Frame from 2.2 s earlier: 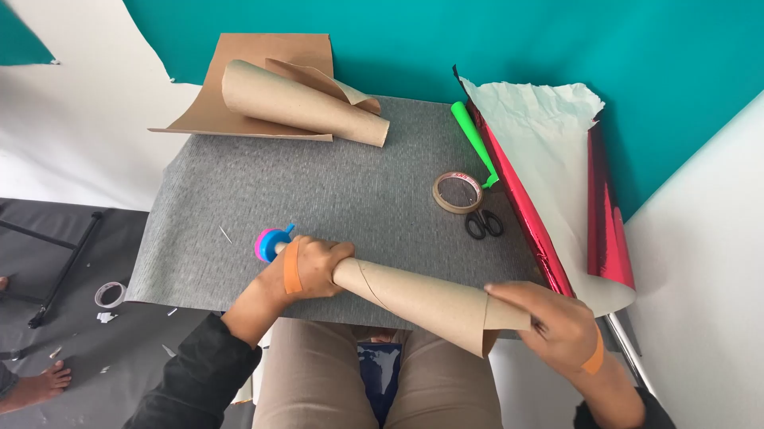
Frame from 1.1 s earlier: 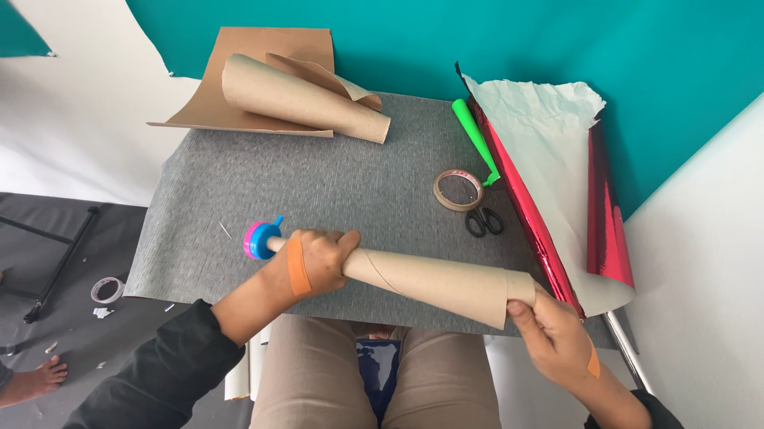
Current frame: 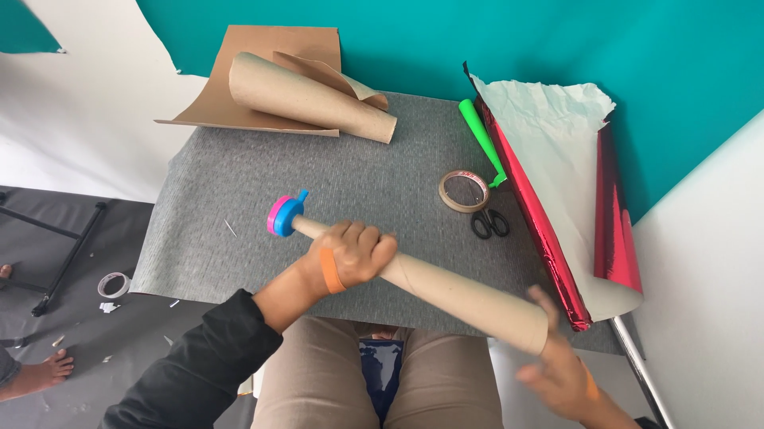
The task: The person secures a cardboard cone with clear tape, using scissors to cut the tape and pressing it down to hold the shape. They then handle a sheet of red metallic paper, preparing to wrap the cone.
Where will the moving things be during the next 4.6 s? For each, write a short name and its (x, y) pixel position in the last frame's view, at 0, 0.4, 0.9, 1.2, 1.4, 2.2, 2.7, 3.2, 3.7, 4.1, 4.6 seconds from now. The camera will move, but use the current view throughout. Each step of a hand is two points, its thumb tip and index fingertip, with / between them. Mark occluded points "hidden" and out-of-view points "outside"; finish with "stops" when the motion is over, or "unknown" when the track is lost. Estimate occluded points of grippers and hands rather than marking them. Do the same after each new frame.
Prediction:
cardboard cone with blue and pink mouthpiece: (418, 276) (427, 276) (424, 284) (423, 275) (442, 265) (398, 191) (345, 162) (340, 160) (335, 173) (326, 182) (307, 196)
left hand: (392, 233)/(377, 248) (397, 232)/(386, 252) (382, 254)/(387, 256) (381, 239)/(380, 255) (397, 256)/(392, 247) (436, 233)/(421, 262) (394, 186)/(375, 215) (392, 186)/(376, 216) (386, 188)/(376, 211) (371, 183)/(361, 211) (356, 196)/(352, 223)
right hand: (524, 374)/(499, 327) (530, 325)/(516, 306) (503, 364)/(505, 341) (519, 306)/(498, 290) (563, 310)/(552, 309) (417, 294)/(403, 305) (412, 306)/(407, 279) (413, 310)/(411, 280) (446, 297)/(427, 262) (418, 304)/(430, 262) (413, 308)/(439, 268)

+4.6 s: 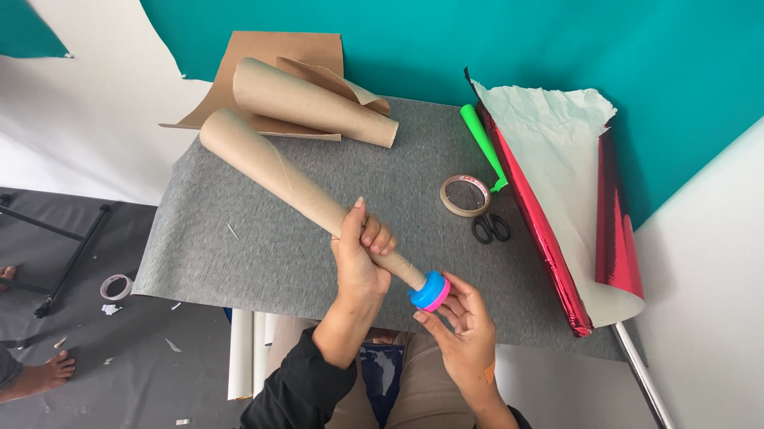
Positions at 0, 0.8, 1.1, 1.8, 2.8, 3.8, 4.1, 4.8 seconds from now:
cardboard cone with blue and pink mouthpiece: (313, 203) (340, 197) (370, 204) (466, 250) (415, 260) (423, 191) (425, 199) (414, 216)
left hand: (362, 202)/(357, 229) (395, 215)/(387, 231) (432, 240)/(423, 261) (439, 275)/(428, 253) (369, 240)/(370, 247) (410, 219)/(444, 214) (416, 226)/(436, 232) (412, 250)/(437, 235)
right hand: (418, 314)/(443, 274) (444, 298)/(451, 251) (427, 294)/(428, 288) (455, 286)/(465, 250) (510, 270)/(511, 271) (428, 276)/(428, 249) (430, 277)/(418, 249) (433, 291)/(406, 273)

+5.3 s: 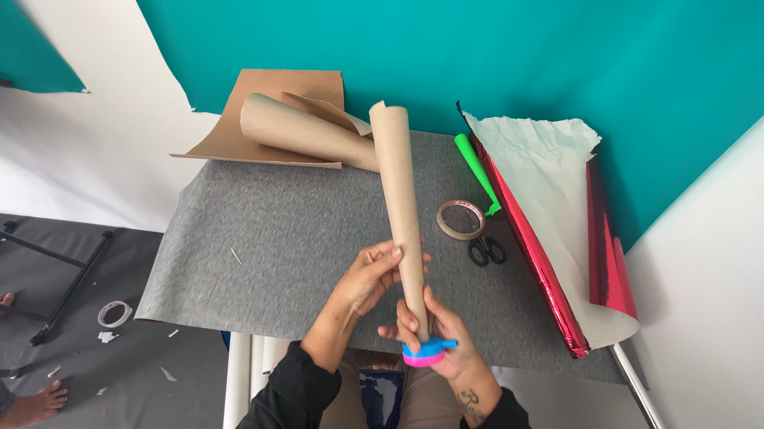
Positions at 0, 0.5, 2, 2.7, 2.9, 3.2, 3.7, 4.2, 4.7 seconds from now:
cardboard cone with blue and pink mouthpiece: (406, 229) (399, 148) (408, 156) (395, 150) (433, 181) (388, 142) (380, 147) (397, 157) (376, 149)
roll of clear tape: (460, 219) (461, 214) (430, 169) (412, 162) (419, 159) (431, 155) (401, 167) (411, 176) (403, 170)
left hand: (402, 250)/(423, 243) (405, 191)/(398, 171) (412, 185)/(416, 180) (395, 183)/(407, 176) (420, 218)/(430, 208) (389, 174)/(400, 166) (380, 173)/(395, 166) (392, 190)/(404, 181) (378, 171)/(393, 166)
right hand: (425, 288)/(401, 286) (436, 230)/(450, 219) (423, 191)/(427, 192) (430, 196)/(414, 183) (432, 190)/(418, 192) (434, 185)/(423, 187) (396, 201)/(394, 197) (404, 209)/(399, 210) (400, 210)/(400, 203)

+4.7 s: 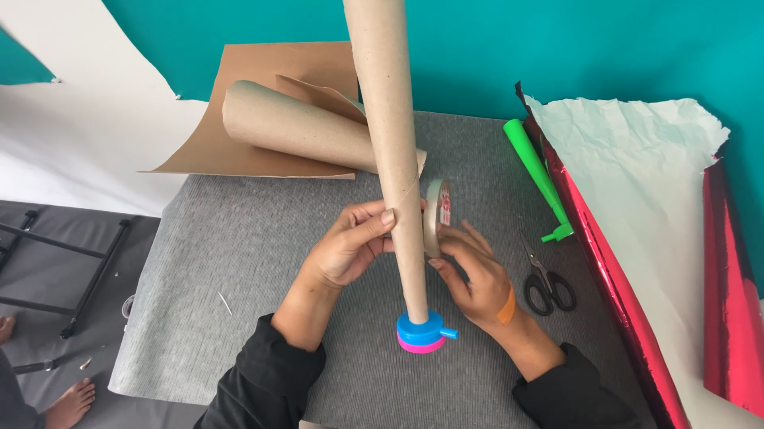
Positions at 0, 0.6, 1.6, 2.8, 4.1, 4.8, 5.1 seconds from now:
cardboard cone with blue and pink mouthpiece: (398, 176) (379, 176) (419, 195) (410, 190) (397, 185) stops
roll of clear tape: (437, 218) (428, 214) (449, 232) (445, 227) (444, 221) (449, 230) (444, 230)
left hand: (400, 211)/(422, 197) (372, 198)/(409, 186) (417, 226)/(447, 215) (401, 225)/(433, 218) (394, 211)/(429, 199) (397, 220)/(427, 214) (401, 215)/(433, 206)
right hand: (431, 259)/(431, 247) (438, 247)/(434, 238) (448, 262)/(448, 263) (452, 268)/(443, 256) (436, 262)/(431, 248) (452, 267)/(449, 268) (445, 267)/(434, 262)

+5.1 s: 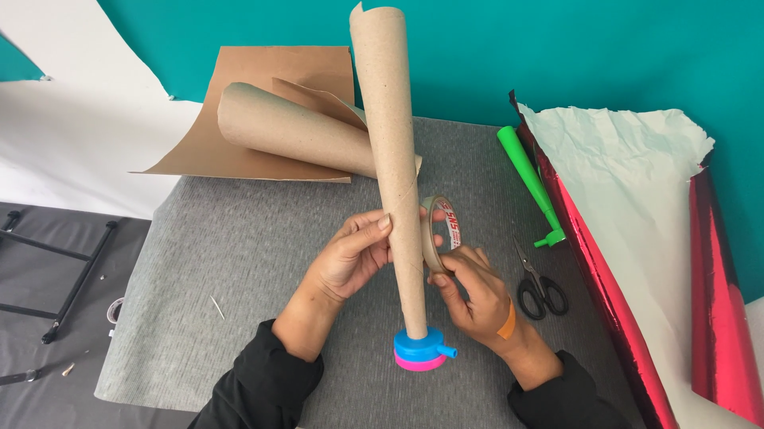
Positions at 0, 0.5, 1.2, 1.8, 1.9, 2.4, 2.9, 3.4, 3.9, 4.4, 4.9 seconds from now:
right hand: (440, 272)/(428, 267) (438, 276)/(426, 263) (454, 267)/(447, 285) (458, 271)/(446, 288) (460, 271)/(448, 287) (463, 269)/(445, 289) (460, 270)/(445, 288) (458, 270)/(448, 291) (459, 270)/(445, 290) (456, 274)/(445, 291) (453, 275)/(446, 291)

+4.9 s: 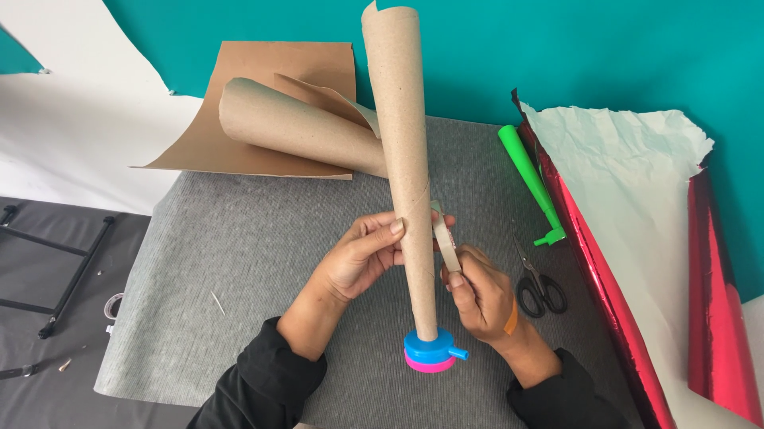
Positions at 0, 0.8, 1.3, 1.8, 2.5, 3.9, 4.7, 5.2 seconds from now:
cardboard cone with blue and pink mouthpiece: (409, 191) (410, 191) (411, 192) (409, 191) (407, 191) (407, 187) (395, 177) (408, 195)
roll of clear tape: (444, 237) (446, 238) (448, 238) (447, 238) (446, 239) (443, 236) (431, 225) (436, 234)
left hand: (408, 222)/(440, 210) (406, 223)/(439, 212) (409, 223)/(439, 212) (407, 222)/(437, 212) (410, 218)/(441, 208) (408, 216)/(436, 206) (398, 198)/(423, 189) (407, 204)/(429, 201)
right hand: (454, 273)/(446, 289) (456, 269)/(451, 286) (462, 270)/(452, 288) (465, 271)/(451, 287) (460, 272)/(448, 286) (450, 275)/(438, 276) (443, 253)/(442, 242) (450, 245)/(446, 246)

